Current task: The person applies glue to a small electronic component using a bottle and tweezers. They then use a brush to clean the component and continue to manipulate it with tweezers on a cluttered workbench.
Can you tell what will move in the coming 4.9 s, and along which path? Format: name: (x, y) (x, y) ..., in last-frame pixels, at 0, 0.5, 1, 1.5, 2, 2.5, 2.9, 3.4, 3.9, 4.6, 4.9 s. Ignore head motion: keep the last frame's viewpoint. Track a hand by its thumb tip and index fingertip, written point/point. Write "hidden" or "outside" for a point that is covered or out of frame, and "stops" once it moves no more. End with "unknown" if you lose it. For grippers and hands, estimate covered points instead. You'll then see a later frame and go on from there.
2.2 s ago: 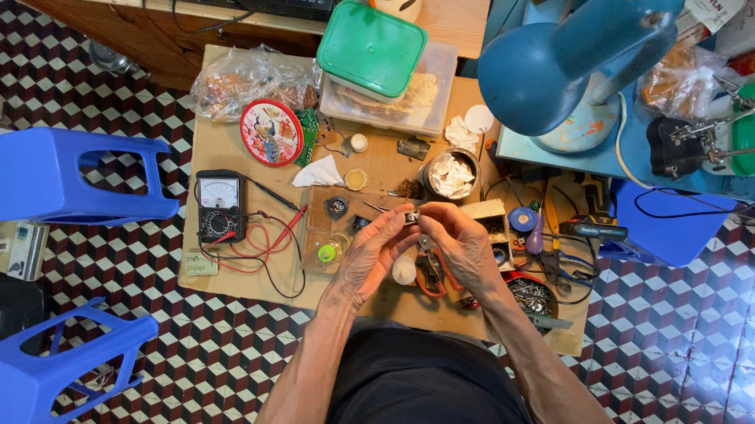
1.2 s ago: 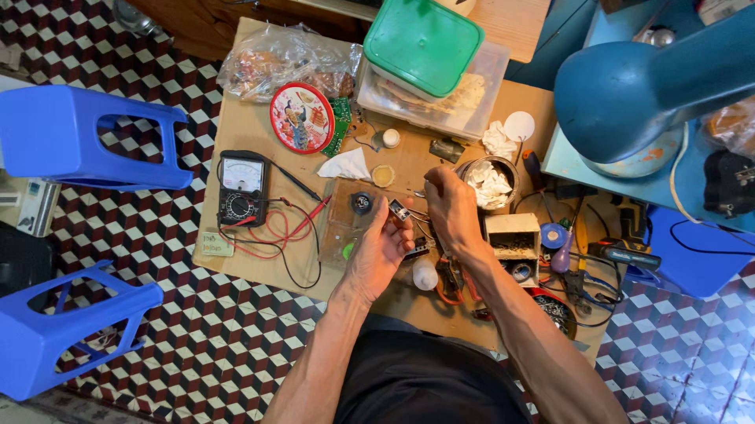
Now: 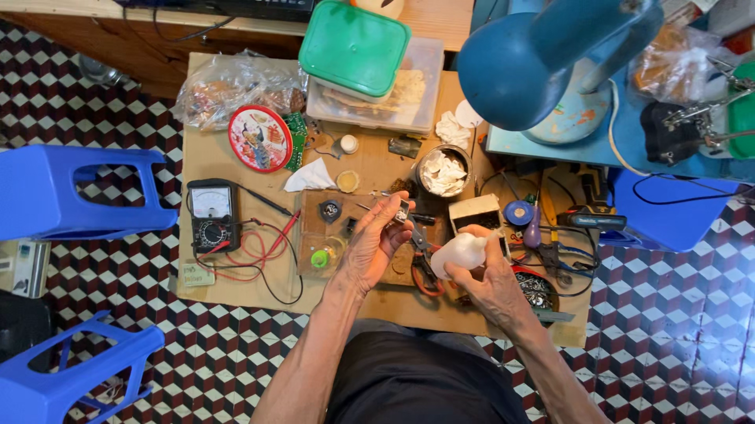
small black and silver electronic component: (402, 212) (411, 195) (404, 191) (395, 192) (389, 191) stops
white glue bottle: (460, 253) (477, 231) (464, 235) (444, 227) (439, 224) (436, 223) (434, 225) stops
left hand: (390, 200)/(401, 193) (391, 193)/(407, 183) (384, 190)/(398, 183) (377, 190)/(390, 181) (372, 190)/(386, 182) stops
right hand: (450, 268)/(464, 235) (461, 251)/(476, 215) (447, 252)/(457, 222) (430, 243)/(440, 219) (425, 241)/(434, 218) (421, 241)/(430, 220) (422, 242)/(432, 222) (420, 242)/(429, 223) (421, 244)/(428, 222) (419, 243)/(423, 221) (421, 245)/(426, 227)

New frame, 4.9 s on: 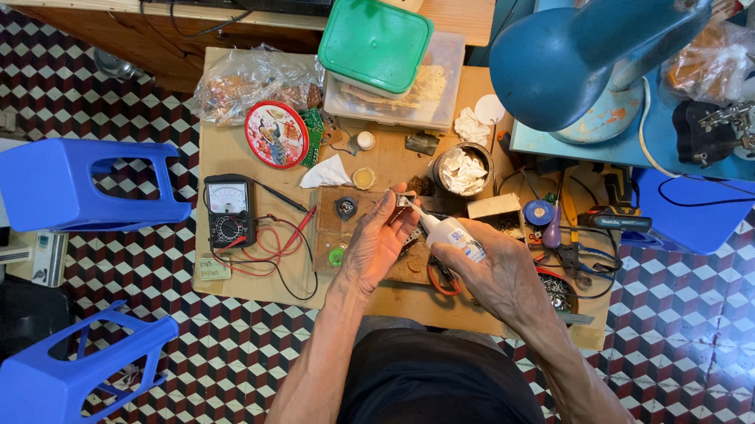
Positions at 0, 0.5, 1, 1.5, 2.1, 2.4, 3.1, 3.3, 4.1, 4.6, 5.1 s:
small black and silver electronic component: (405, 199) (403, 199) (405, 200) (405, 201) (361, 196) (349, 210) (302, 261) (298, 286) (338, 316) (350, 315) (376, 311)
white glue bottle: (454, 238) (452, 236) (449, 239) (451, 241) (440, 211) (404, 170) (382, 198) (390, 215) (368, 272) stops
orange-handled scissors: (442, 273) (442, 273) (442, 273) (442, 273) (442, 273) (442, 273) (442, 273) (442, 273) (447, 261) (439, 254) (440, 246)
left hand: (387, 197)/(403, 188) (385, 198)/(401, 189) (385, 197)/(400, 190) (385, 197)/(398, 192) (343, 197)/(357, 185) (327, 210)/(342, 197) (281, 267)/(295, 244) (278, 297)/(291, 272) (322, 323)/(334, 304) (333, 322)/(345, 302) (358, 315)/(370, 299)
right hand: (441, 253)/(445, 233) (438, 249)/(444, 232) (434, 251)/(440, 232) (436, 254)/(442, 231) (426, 229)/(439, 179) (398, 165)/(397, 153) (376, 215)/(371, 180) (384, 236)/(381, 204) (455, 274)/(452, 266) (440, 201)/(449, 219) (455, 269)/(456, 244)

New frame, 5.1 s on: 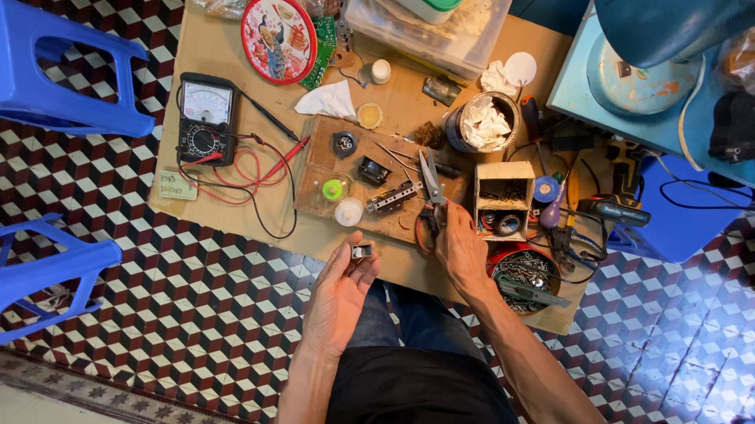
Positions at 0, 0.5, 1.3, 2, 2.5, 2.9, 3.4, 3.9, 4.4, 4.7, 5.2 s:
small black and silver electronic component: (362, 251) (383, 250) (419, 188) (535, 99) (546, 96) (546, 98) (538, 101) stops
orange-handled scissors: (435, 204) (418, 219) (418, 234) stops
metal tweezers: hidden (436, 204) (574, 225) (633, 153) (614, 123) (602, 118) (599, 118) (597, 118) (609, 122) (593, 126) (594, 127)
left hand: (342, 250)/(358, 238) (366, 245)/(381, 235) (398, 179)/(417, 172) (518, 88)/(536, 92) (532, 81)/(546, 84) (534, 82)/(548, 86) (528, 82)/(541, 91) stops
right hand: (446, 230)/(453, 204) (441, 204)/(448, 209) (566, 224)/(561, 219) (635, 147)/(622, 140) (593, 112)/(598, 104) (579, 109)/(587, 100) (577, 105)/(582, 99) (572, 105)/(576, 98) (584, 109)/(587, 100) (569, 117)/(575, 109) (570, 115)/(575, 107)

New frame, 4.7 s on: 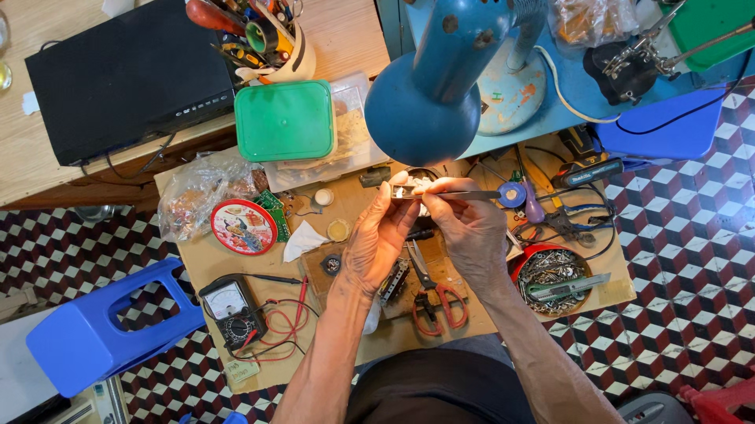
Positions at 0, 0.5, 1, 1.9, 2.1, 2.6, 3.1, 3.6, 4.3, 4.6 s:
metal tweezers: (454, 194) (455, 195) (454, 196) (450, 205) stops

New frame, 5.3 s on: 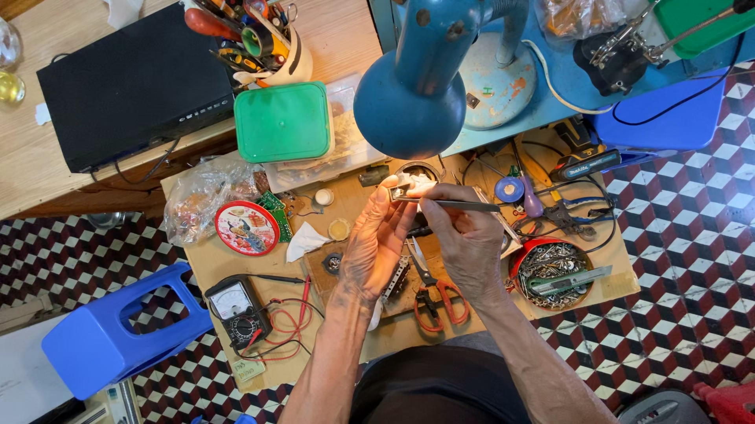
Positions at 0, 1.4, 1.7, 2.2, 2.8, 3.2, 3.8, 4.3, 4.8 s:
small black and silver electronic component: (399, 193) (398, 195) (400, 196) (402, 199) (398, 203) (407, 209) (407, 210) (407, 211) (396, 210)
metal tweezers: (449, 204) (468, 203) (457, 205) (460, 213) (460, 222) (452, 228) (445, 232) (446, 233) (438, 242)
left hand: (378, 195)/(393, 182) (375, 196)/(394, 183) (378, 196)/(396, 184) (377, 197)/(397, 189) (373, 200)/(390, 192) (380, 204)/(398, 194) (383, 203)/(402, 198) (387, 200)/(407, 196) (373, 201)/(390, 200)
right hand: (427, 208)/(429, 196) (444, 204)/(442, 191) (432, 207)/(434, 194) (434, 212)/(432, 200) (442, 227)/(437, 212) (427, 229)/(420, 215) (424, 237)/(415, 227) (424, 233)/(416, 223) (412, 236)/(408, 225)

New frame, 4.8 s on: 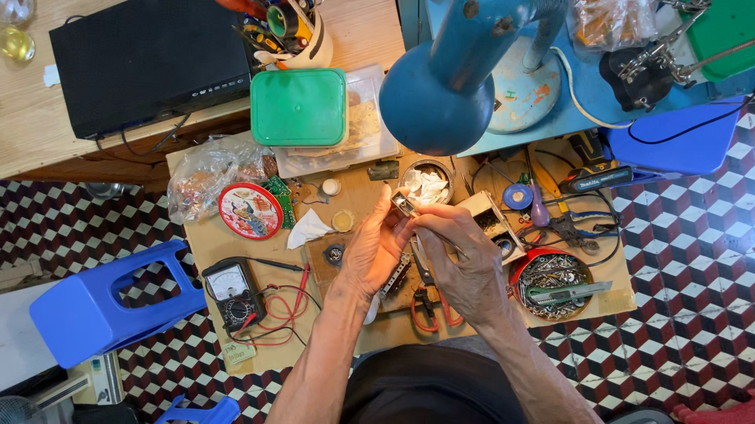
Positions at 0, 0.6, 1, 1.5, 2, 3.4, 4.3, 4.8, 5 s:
metal tweezers: (447, 239) (448, 233) (443, 240) (446, 229) (461, 227) (460, 217) (454, 225) (450, 229) (448, 229)
right hand: (421, 231)/(418, 219) (421, 224)/(418, 209) (417, 233)/(412, 218) (424, 225)/(422, 209) (440, 226)/(439, 211) (436, 217)/(437, 204) (428, 222)/(429, 209) stops

